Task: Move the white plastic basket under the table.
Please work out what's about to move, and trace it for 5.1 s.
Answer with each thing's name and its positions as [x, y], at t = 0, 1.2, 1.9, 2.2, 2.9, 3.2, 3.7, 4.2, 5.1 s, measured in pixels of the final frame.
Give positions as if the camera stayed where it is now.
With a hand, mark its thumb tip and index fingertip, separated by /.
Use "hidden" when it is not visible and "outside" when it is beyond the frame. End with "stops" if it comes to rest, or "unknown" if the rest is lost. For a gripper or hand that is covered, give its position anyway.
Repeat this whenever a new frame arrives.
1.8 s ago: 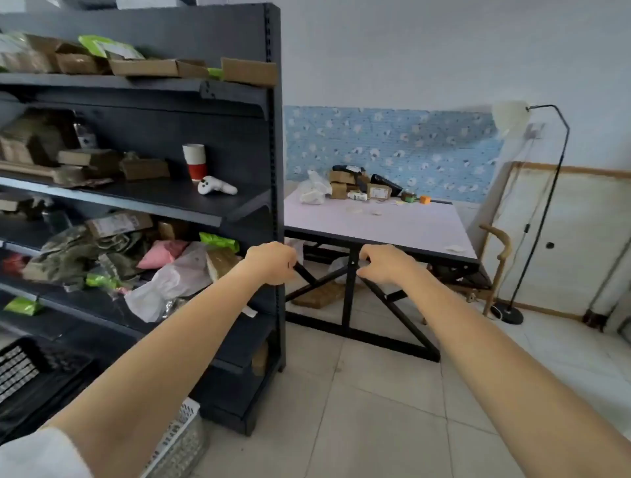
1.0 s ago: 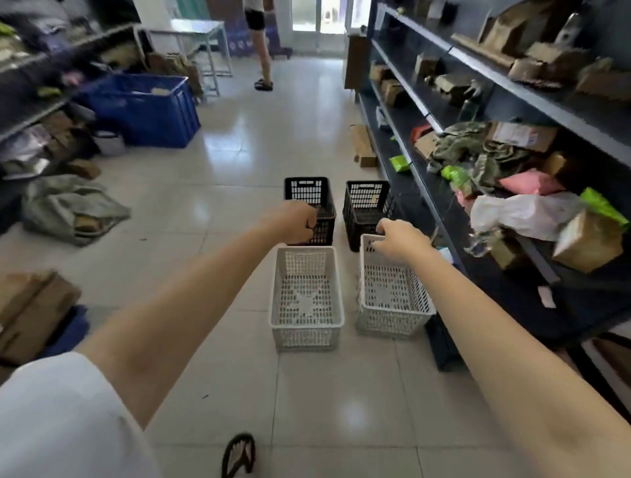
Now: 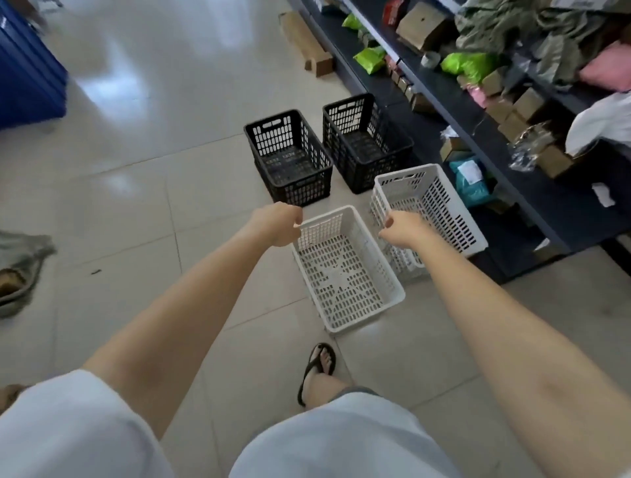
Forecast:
white plastic basket: [345, 268] [341, 266] [338, 278] [353, 298] [531, 352] [629, 371] outside outside outside
left hand: [299, 229]/[299, 219] [314, 224]/[324, 221] [314, 223]/[323, 221] [338, 225]/[343, 227] [527, 247]/[532, 250] [628, 267]/[630, 270] outside outside outside
right hand: [383, 230]/[389, 231] [354, 288]/[363, 291] [362, 328]/[367, 324] [390, 356]/[389, 353] outside outside outside outside outside

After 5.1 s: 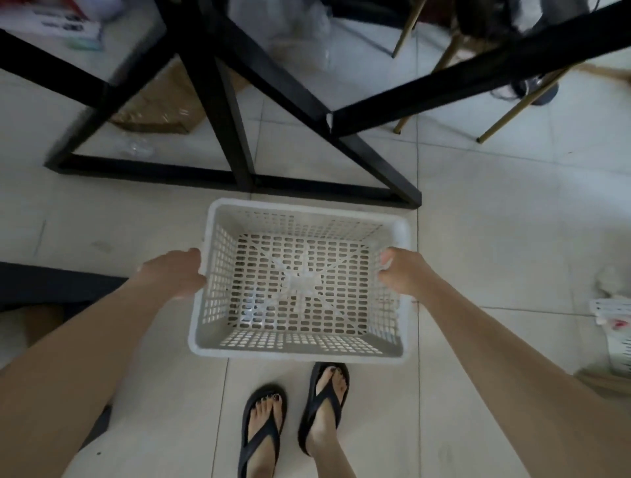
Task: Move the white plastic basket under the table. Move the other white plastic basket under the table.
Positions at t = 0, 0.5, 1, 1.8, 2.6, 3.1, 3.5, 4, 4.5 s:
right hand: [383, 272]/[381, 263] [175, 320]/[219, 305] unknown

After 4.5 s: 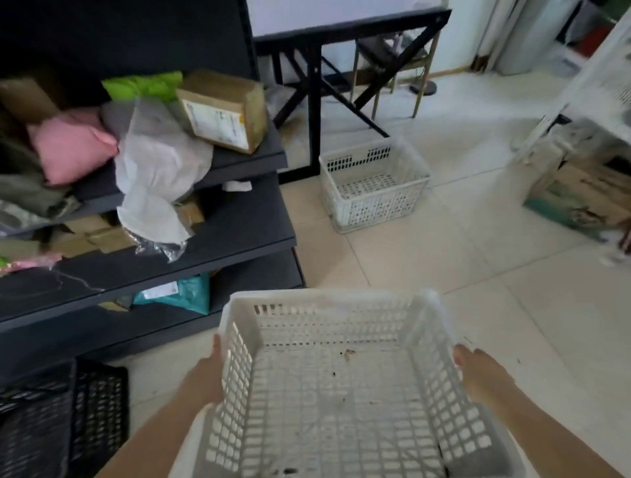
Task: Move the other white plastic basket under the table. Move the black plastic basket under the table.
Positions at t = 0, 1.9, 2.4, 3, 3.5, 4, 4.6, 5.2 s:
white plastic basket: [345, 394] [376, 137] [373, 139] [375, 134] [379, 128] [382, 127] [382, 127] hidden
right hand: [474, 372]/[460, 367] [445, 101]/[440, 94] [440, 105]/[435, 99] [442, 102]/[434, 97] [440, 100]/[433, 94] [433, 95]/[423, 93] [400, 56]/[388, 57] [430, 45]/[400, 53]

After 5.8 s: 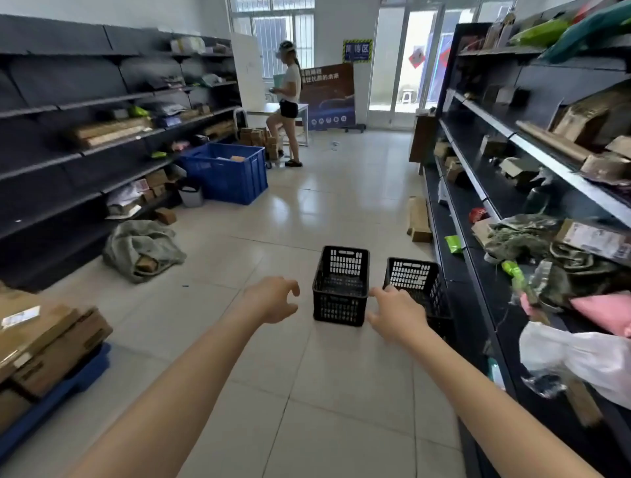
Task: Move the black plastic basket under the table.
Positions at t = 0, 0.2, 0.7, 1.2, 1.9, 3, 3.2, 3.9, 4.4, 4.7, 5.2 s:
black plastic basket: [341, 285] [341, 285] [341, 285] [341, 285] [341, 285] [340, 282] [339, 284] [337, 264] [342, 273] [344, 310] [394, 474]
left hand: [297, 304]/[297, 292] [286, 261]/[286, 254] [273, 218]/[278, 214] [289, 193]/[294, 193] [329, 183]/[334, 186] [342, 247]/[350, 249] [343, 246]/[350, 251] [351, 222]/[356, 223] [370, 222]/[376, 225] [389, 250]/[399, 258] [468, 355]/[491, 372]
right hand: [369, 308]/[371, 291] [340, 266]/[344, 254] [314, 221]/[319, 215] [317, 202]/[326, 202] [341, 196]/[350, 202] [332, 284]/[340, 290] [334, 289]/[341, 293] [319, 265]/[329, 267] [307, 270]/[316, 275] [300, 314]/[308, 315] outside

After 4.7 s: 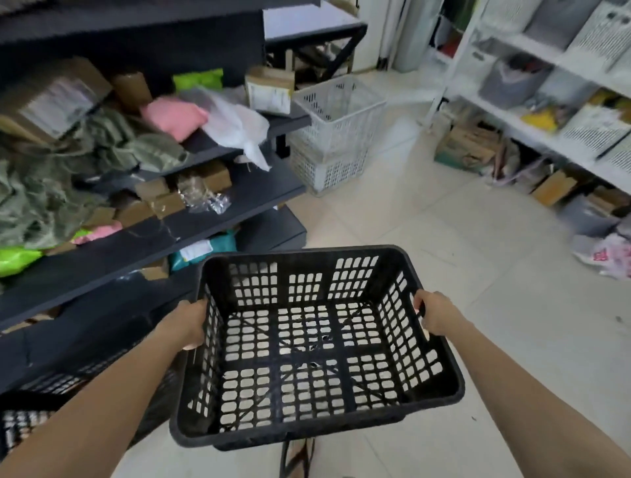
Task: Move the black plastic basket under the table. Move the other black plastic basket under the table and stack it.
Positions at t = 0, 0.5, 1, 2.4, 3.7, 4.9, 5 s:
black plastic basket: [315, 347] [400, 204] [407, 112] [343, 59] [347, 56] [340, 53] [340, 53]
left hand: [194, 334]/[197, 314] [326, 170]/[322, 161] [352, 88]/[343, 81] [312, 57]/[306, 47] [314, 55]/[307, 52] [398, 115]/[388, 123] [405, 133]/[396, 141]
right hand: [430, 317]/[419, 309] [488, 177]/[479, 173] [470, 74]/[462, 76] [380, 34]/[374, 36] [377, 38]/[373, 38] [355, 80]/[351, 83] [361, 94]/[355, 99]

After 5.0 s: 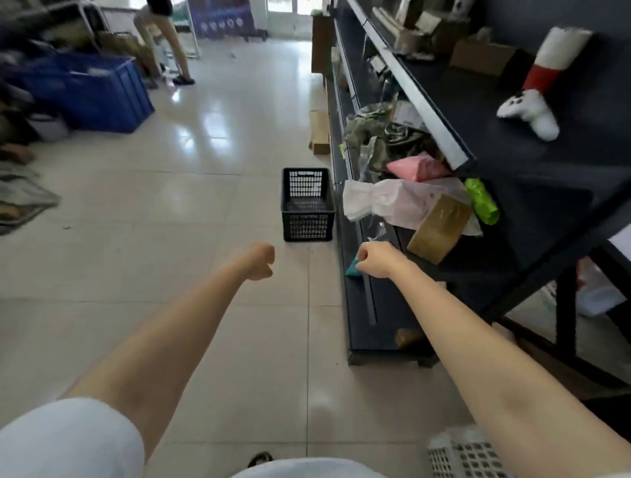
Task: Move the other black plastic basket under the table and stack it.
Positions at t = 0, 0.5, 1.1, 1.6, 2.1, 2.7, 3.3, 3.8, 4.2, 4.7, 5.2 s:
black plastic basket: [308, 204] [308, 204] [308, 204] [308, 204] [308, 204] [308, 204] [299, 201] [280, 180] [259, 179] [224, 215] [232, 292]
left hand: [269, 271]/[269, 260] [206, 197]/[210, 193] [202, 133]/[208, 133] [252, 116]/[256, 119] [284, 123]/[287, 128] [299, 168]/[307, 169] [301, 163]/[309, 160] [298, 136]/[303, 138] [288, 131]/[292, 133] [268, 152]/[272, 157] [300, 205]/[308, 211]
right hand: [359, 264]/[362, 264] [270, 188]/[271, 192] [255, 137]/[260, 141] [283, 138]/[289, 142] [293, 153]/[300, 158] [299, 202]/[307, 207] [290, 203]/[298, 204] [257, 173]/[266, 175] [214, 167]/[222, 172] [148, 210]/[156, 217] [125, 310]/[133, 319]

